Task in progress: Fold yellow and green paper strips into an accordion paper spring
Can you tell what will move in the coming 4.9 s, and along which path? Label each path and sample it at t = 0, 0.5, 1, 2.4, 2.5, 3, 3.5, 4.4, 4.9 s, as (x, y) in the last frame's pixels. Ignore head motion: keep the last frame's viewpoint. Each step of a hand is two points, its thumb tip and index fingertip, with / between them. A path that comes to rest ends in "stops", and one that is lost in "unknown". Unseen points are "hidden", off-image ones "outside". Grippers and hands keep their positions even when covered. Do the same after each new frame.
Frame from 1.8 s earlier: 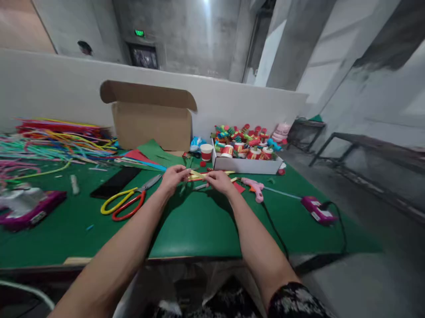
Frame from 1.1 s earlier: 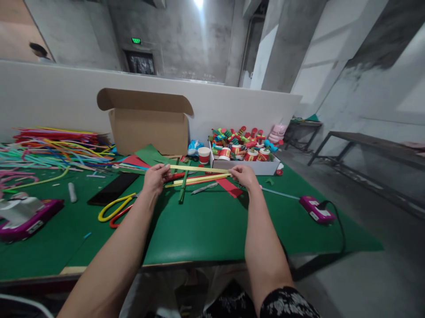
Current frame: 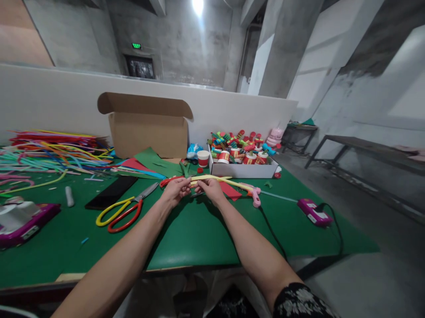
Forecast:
yellow paper strip: (222, 180) (219, 174) (225, 164) (215, 176) (216, 177) (218, 175) (214, 177) stops
right hand: (193, 179)/(194, 184) (196, 174)/(193, 176) (198, 176)/(198, 172) (194, 180)/(193, 180) (194, 180)/(193, 181) (194, 180)/(196, 180) (190, 184)/(193, 186) (195, 180)/(196, 182) (196, 180)/(197, 181)

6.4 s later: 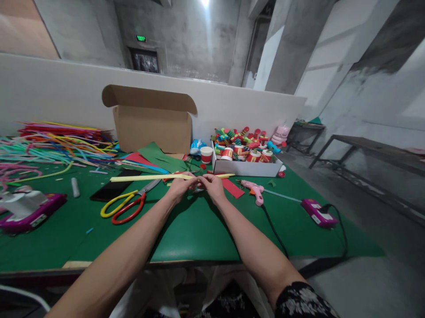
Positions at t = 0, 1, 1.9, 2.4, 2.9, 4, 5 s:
yellow paper strip: (154, 178) (161, 159) (161, 168) (184, 167) (195, 166) stops

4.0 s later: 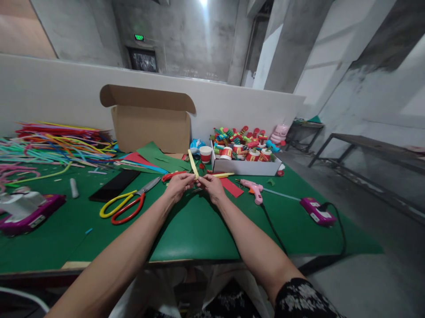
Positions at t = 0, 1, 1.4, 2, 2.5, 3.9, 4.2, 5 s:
yellow paper strip: (193, 163) (191, 166) (193, 164) (190, 167) (202, 166) (196, 161) (191, 164) (181, 163)
green paper strip: hidden hidden hidden hidden (196, 169) (204, 218) (195, 218) (186, 218)
left hand: (198, 175)/(197, 177) (199, 178)/(196, 180) (204, 180)/(199, 173) (201, 178)/(194, 179) (190, 168)/(192, 169) (195, 170)/(193, 180) (198, 172)/(195, 177) (200, 175)/(196, 177)
right hand: (196, 176)/(199, 180) (198, 176)/(199, 177) (203, 174)/(203, 177) (198, 177)/(199, 178) (206, 174)/(208, 175) (205, 175)/(205, 177) (198, 177)/(199, 178) (200, 175)/(201, 177)

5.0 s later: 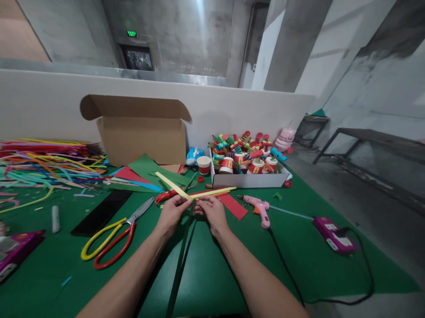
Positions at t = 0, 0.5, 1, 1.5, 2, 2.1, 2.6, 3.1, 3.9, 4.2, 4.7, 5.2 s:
yellow paper strip: (174, 186) (177, 188) (176, 189) (177, 189) (171, 189) (169, 188) (175, 190) (176, 189) (173, 188) (186, 183) (205, 178) (195, 185)
green paper strip: (181, 256) (167, 251) (165, 252) (165, 254) (165, 256) (165, 257) (164, 257) (165, 258) (165, 257) (166, 256) (182, 203) (144, 207)
right hand: (196, 199)/(199, 199) (199, 197)/(200, 197) (195, 203)/(198, 210) (197, 199)/(195, 202) (196, 199)/(196, 204) (196, 199)/(196, 204) (196, 199)/(195, 205) (197, 203)/(197, 209) (196, 205)/(194, 210) (198, 201)/(199, 204) (208, 193)/(209, 195) (194, 202)/(198, 200)

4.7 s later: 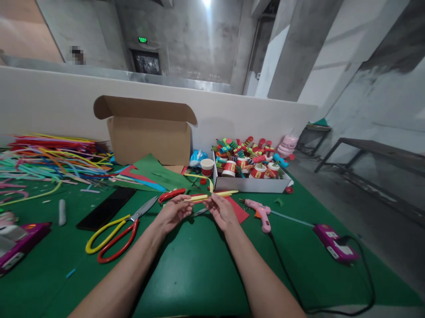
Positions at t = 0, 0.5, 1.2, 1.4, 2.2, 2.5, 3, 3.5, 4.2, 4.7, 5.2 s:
yellow paper strip: (208, 180) (198, 186) (206, 180) (208, 182) (212, 183) (213, 182) (230, 193) (220, 203) (181, 262) (157, 262) (161, 263)
green paper strip: (185, 203) (148, 205) (180, 195) (176, 196) (188, 195) (188, 189) (189, 192) (192, 196) (193, 196) (188, 191) (191, 194)
left hand: (192, 202)/(191, 197) (200, 202)/(196, 203) (199, 204)/(195, 209) (201, 207)/(197, 210) (201, 204)/(194, 209) (200, 204)/(194, 207) (197, 204)/(192, 207) (200, 205)/(194, 209) stops
right hand: (211, 194)/(211, 196) (197, 202)/(200, 201) (205, 195)/(203, 199) (197, 203)/(198, 207) (198, 203)/(200, 206) (196, 204)/(198, 202) (209, 195)/(209, 192) (196, 203)/(199, 204) stops

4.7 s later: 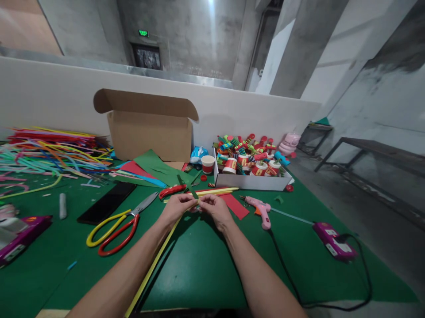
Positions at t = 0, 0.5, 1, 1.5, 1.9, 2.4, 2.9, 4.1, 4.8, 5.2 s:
yellow paper strip: (158, 256) (162, 257) (181, 215) (143, 202) (147, 194) (146, 198) (144, 203) (148, 195) (182, 170) (191, 184)
green paper strip: (189, 187) (192, 190) (202, 182) (201, 186) (201, 187) (200, 187) (201, 187) (201, 188) (210, 191) (215, 192)
left hand: (202, 200)/(197, 204) (203, 201)/(197, 205) (193, 191)/(196, 195) (200, 198)/(195, 200) (201, 199)/(195, 202) (199, 199)/(195, 203) (201, 201)/(196, 204) (201, 199)/(199, 200) (200, 199)/(196, 201) (202, 201)/(198, 204)
right hand: (197, 201)/(200, 200) (198, 200)/(199, 201) (213, 190)/(214, 192) (198, 198)/(199, 200) (199, 198)/(199, 202) (198, 201)/(201, 202) (200, 196)/(201, 202) (198, 199)/(200, 201) stops

